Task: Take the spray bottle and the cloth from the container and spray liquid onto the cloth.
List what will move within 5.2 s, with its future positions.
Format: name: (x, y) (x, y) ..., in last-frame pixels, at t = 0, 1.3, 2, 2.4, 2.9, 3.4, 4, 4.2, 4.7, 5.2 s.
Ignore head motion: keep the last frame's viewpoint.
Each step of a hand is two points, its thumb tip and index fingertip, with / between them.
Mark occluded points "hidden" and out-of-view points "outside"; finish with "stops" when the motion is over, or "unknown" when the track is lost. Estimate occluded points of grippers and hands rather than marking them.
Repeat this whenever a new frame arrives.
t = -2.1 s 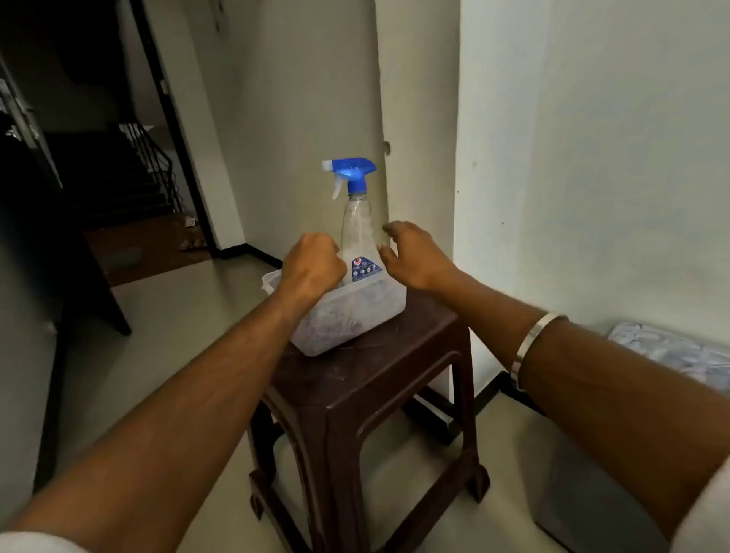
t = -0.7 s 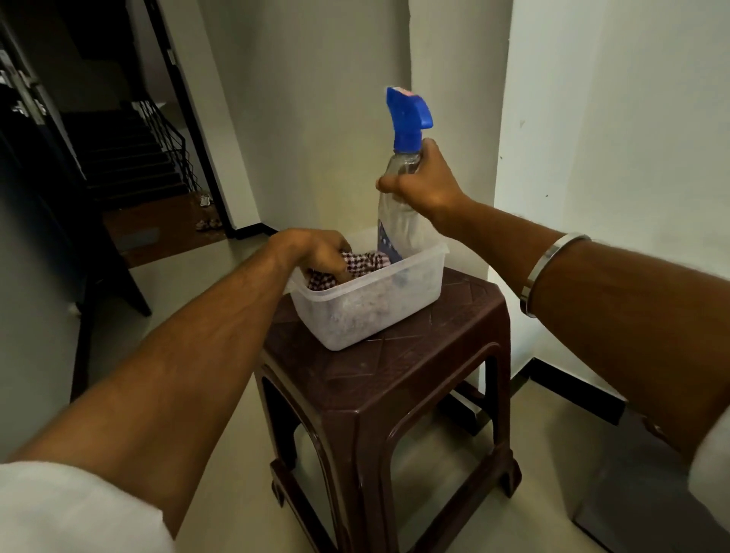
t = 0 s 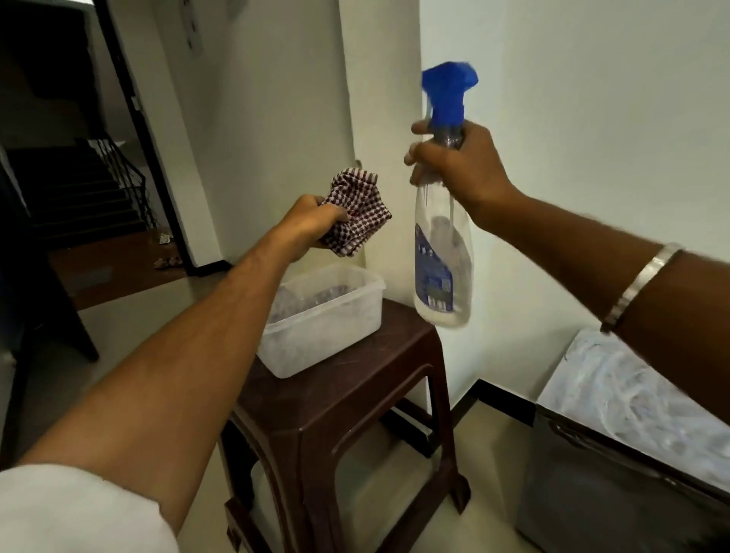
clear spray bottle with blue trigger head: (443, 211) (700, 376) (720, 399) outside (722, 385) (703, 379) (576, 311) (501, 275) (341, 200) (315, 238)
maroon and white checkered cloth: (356, 211) (567, 250) (572, 247) (580, 252) (578, 258) (560, 252) (479, 247) (421, 218) (298, 202) (274, 224)
left hand: (348, 214)/(342, 209) (551, 258)/(558, 247) (558, 254)/(562, 242) (562, 260)/(565, 248) (561, 264)/(559, 251) (551, 260)/(550, 246) (472, 252)/(473, 240) (411, 223)/(412, 210) (284, 207)/(285, 196) (261, 232)/(259, 219)
right hand: (412, 152)/(416, 135) (632, 276)/(625, 289) (645, 302)/(632, 301) (666, 293)/(656, 294) (652, 291)/(641, 291) (623, 293)/(609, 304) (516, 239)/(509, 248) (448, 208)/(449, 218) (306, 131)/(321, 147) (282, 186)/(302, 188)

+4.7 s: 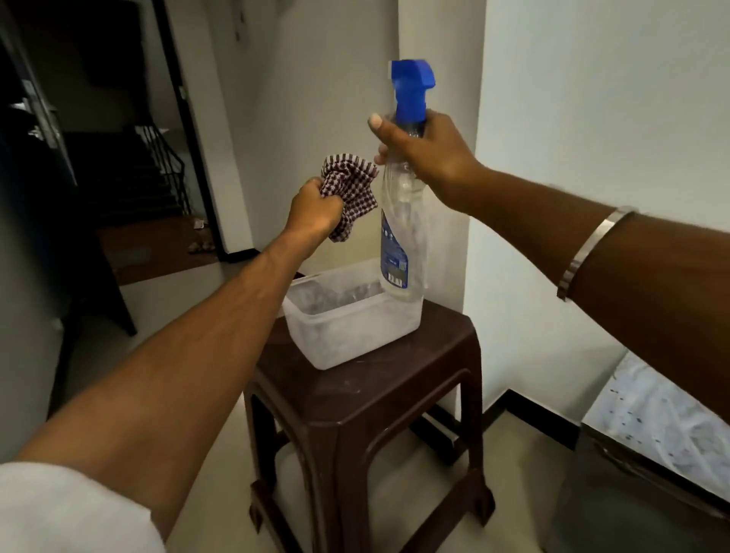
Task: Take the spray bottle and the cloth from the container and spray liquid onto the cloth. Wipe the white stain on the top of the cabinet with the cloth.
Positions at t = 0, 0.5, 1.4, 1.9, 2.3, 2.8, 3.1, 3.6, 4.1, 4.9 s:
clear spray bottle with blue trigger head: (404, 194) (365, 231) (382, 244) (382, 244) (382, 244) (382, 244) (382, 244) hidden hidden hidden
maroon and white checkered cloth: (349, 194) (321, 215) (327, 216) (338, 232) (439, 258) (639, 327) outside outside outside outside
left hand: (336, 198)/(336, 187) (308, 222)/(306, 209) (312, 221)/(311, 209) (323, 229)/(323, 228) (424, 252)/(433, 237) (628, 308)/(645, 290) (720, 347)/outside outside outside outside
right hand: (372, 121)/(382, 138) (335, 177)/(354, 180) (356, 229)/(404, 201) (362, 206)/(388, 195) (441, 241)/(440, 233) (650, 333)/(631, 289) outside outside outside outside

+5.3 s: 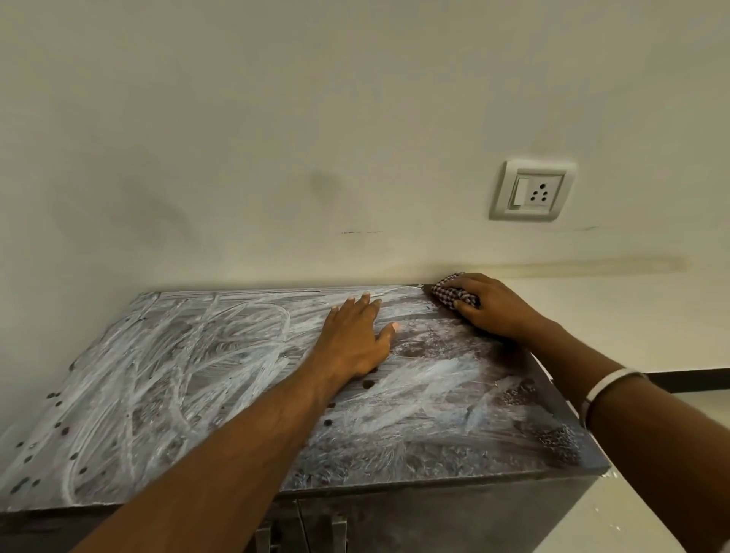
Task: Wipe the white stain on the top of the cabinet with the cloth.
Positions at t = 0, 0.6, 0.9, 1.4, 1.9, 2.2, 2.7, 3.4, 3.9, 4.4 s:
maroon and white checkered cloth: (454, 293) (444, 302) (459, 311) (458, 321) (457, 341) (466, 339) (463, 367) (481, 385) (489, 397) (483, 421)
left hand: (395, 323)/(378, 294) (396, 338)/(378, 307) (397, 346)/(378, 313) (402, 353)/(383, 318) (408, 357)/(388, 322) (407, 356)/(384, 321) (407, 359)/(386, 321) (397, 377)/(377, 335) (387, 388)/(367, 344) (377, 395)/(356, 350)
right hand: (456, 304)/(447, 283) (441, 316)/(434, 289) (456, 324)/(449, 296) (455, 338)/(444, 306) (457, 360)/(444, 326) (463, 357)/(452, 323) (462, 392)/(448, 352) (480, 408)/(470, 365) (489, 425)/(478, 378) (487, 458)/(474, 402)

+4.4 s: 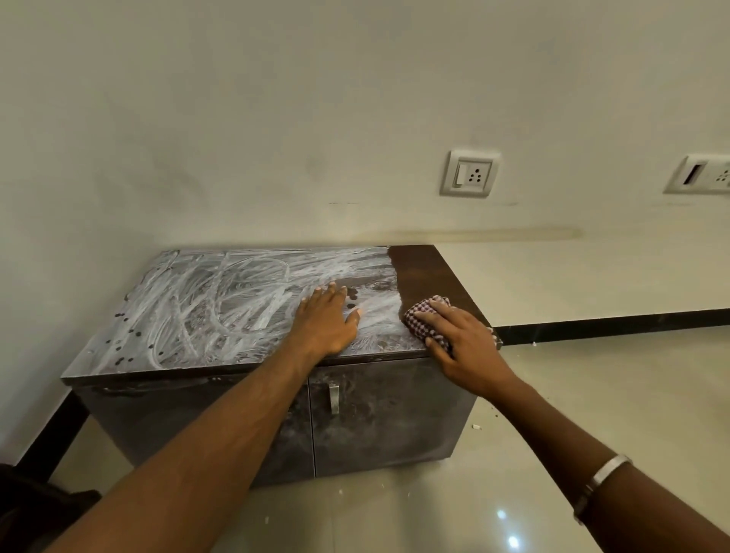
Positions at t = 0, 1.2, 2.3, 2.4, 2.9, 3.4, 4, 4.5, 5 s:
maroon and white checkered cloth: (427, 320) (372, 323) (376, 298) (367, 297) (362, 294) (375, 285) (371, 273) (365, 270) (372, 272)
left hand: (358, 308)/(342, 283) (340, 318)/(329, 291) (334, 307)/(325, 283) (335, 307)/(326, 284) (335, 298)/(325, 277) (335, 294)/(327, 274) (333, 288)/(326, 270) (336, 283)/(327, 267) (336, 279)/(327, 262)
right hand: (428, 340)/(422, 311) (374, 337)/(362, 312) (377, 309)/(367, 286) (367, 308)/(357, 286) (365, 305)/(353, 285) (378, 296)/(367, 276) (371, 284)/(361, 264) (367, 281)/(357, 263) (377, 279)/(366, 261)

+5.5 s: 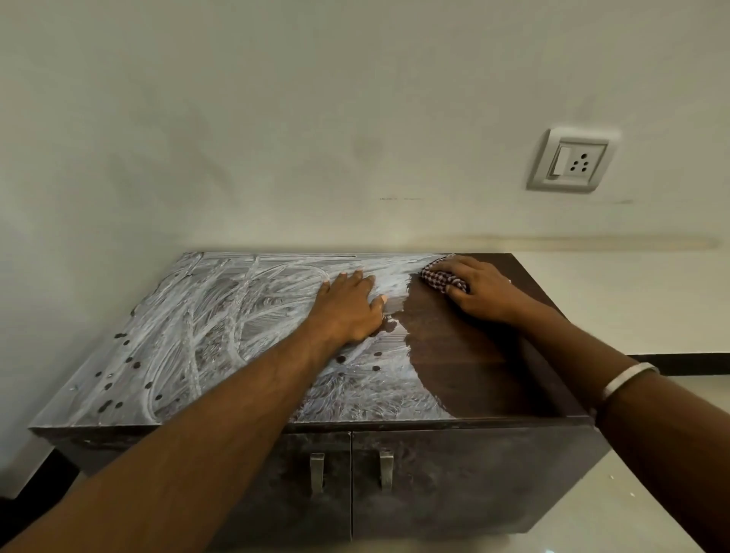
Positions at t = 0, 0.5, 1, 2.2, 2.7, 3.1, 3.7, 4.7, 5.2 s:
maroon and white checkered cloth: (444, 277) (432, 265) (424, 263) (394, 259) (386, 262) (377, 264) (361, 264) (379, 292) (388, 299)
left hand: (383, 295)/(371, 272) (383, 293)/(373, 269) (382, 286)/(372, 264) (378, 279)/(368, 259) (360, 280)/(349, 260) (349, 277)/(338, 258) (344, 280)/(332, 260) (338, 299)/(326, 274) (340, 308)/(328, 282)
right hand: (446, 288)/(432, 266) (433, 274)/(422, 254) (425, 273)/(414, 251) (398, 271)/(388, 248) (390, 272)/(378, 249) (382, 270)/(371, 248) (362, 277)/(351, 252) (383, 305)/(368, 279) (392, 315)/(375, 287)

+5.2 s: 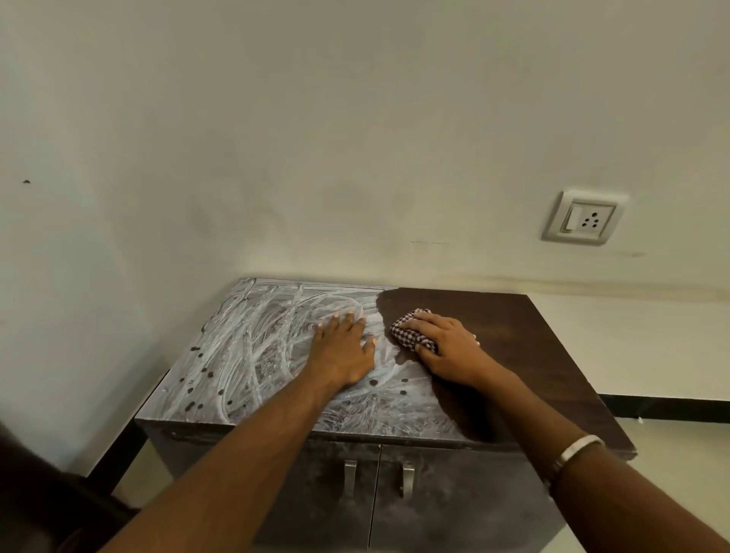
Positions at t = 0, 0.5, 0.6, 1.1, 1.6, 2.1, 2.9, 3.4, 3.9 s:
maroon and white checkered cloth: (414, 332) (413, 334) (402, 344) (406, 364) (407, 375) (408, 382) (407, 414) (383, 409) (352, 408)
left hand: (373, 337)/(362, 313) (365, 346)/(355, 319) (367, 346)/(356, 319) (367, 351)/(357, 324) (361, 360)/(351, 333) (359, 368)/(347, 338) (355, 377)/(343, 345) (338, 381)/(329, 347) (312, 381)/(302, 349)
right hand: (417, 346)/(403, 320) (413, 351)/(400, 324) (403, 361)/(389, 335) (410, 384)/(394, 356) (412, 394)/(396, 364) (411, 401)/(396, 370) (413, 439)/(395, 401) (384, 432)/(368, 394) (352, 431)/(336, 395)

